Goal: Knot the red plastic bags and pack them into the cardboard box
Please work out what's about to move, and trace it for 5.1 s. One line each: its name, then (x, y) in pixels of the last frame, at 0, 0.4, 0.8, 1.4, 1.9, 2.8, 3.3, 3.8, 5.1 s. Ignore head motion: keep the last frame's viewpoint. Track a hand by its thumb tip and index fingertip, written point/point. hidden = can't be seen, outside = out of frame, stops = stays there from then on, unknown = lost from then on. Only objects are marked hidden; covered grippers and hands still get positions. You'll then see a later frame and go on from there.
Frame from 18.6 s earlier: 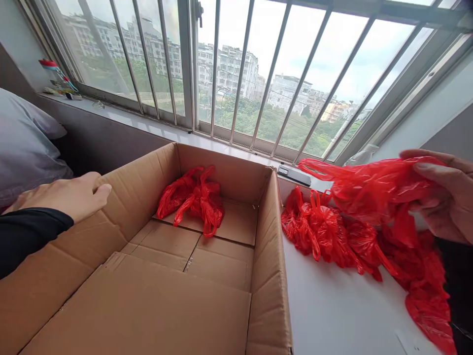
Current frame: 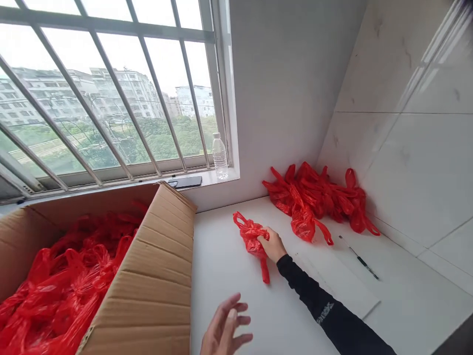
red plastic bag: (253, 240) (244, 284) (259, 287) (264, 296) (265, 298) (257, 287) (263, 285) (262, 284) (255, 279)
left hand: (232, 290)/(235, 286) (237, 260)/(236, 254) (254, 266)/(252, 260) (259, 270)/(254, 253) (260, 269)/(258, 262) (249, 266)/(251, 269) (259, 269)/(255, 258) (261, 270)/(260, 269) (252, 266)/(253, 266)
right hand: (258, 236)/(257, 234) (256, 252)/(253, 246) (263, 252)/(259, 247) (264, 260)/(261, 256) (264, 261)/(260, 257) (263, 267)/(257, 261) (264, 264)/(259, 258) (264, 262)/(261, 255) (268, 256)/(262, 247)

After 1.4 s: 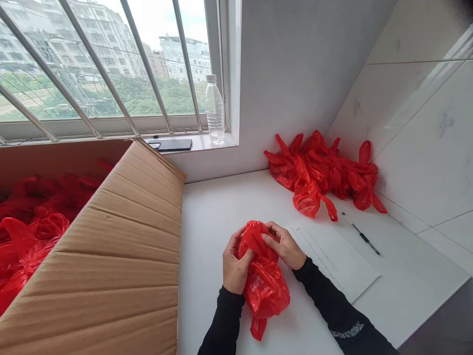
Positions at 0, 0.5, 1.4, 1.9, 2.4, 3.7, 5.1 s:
red plastic bag: (262, 274) (262, 276) (254, 264) (260, 262) (259, 261) (251, 256) (250, 238)
left hand: (257, 246)/(250, 228) (257, 246)/(254, 237) (244, 241)/(246, 244) (257, 245)/(251, 233) (258, 247)/(256, 244) (249, 242)/(248, 242) (254, 251)/(244, 232)
right hand: (263, 235)/(259, 232) (263, 237)/(257, 233) (261, 243)/(254, 237) (263, 240)/(256, 233) (263, 238)/(258, 230) (268, 231)/(260, 222) (264, 235)/(259, 220)

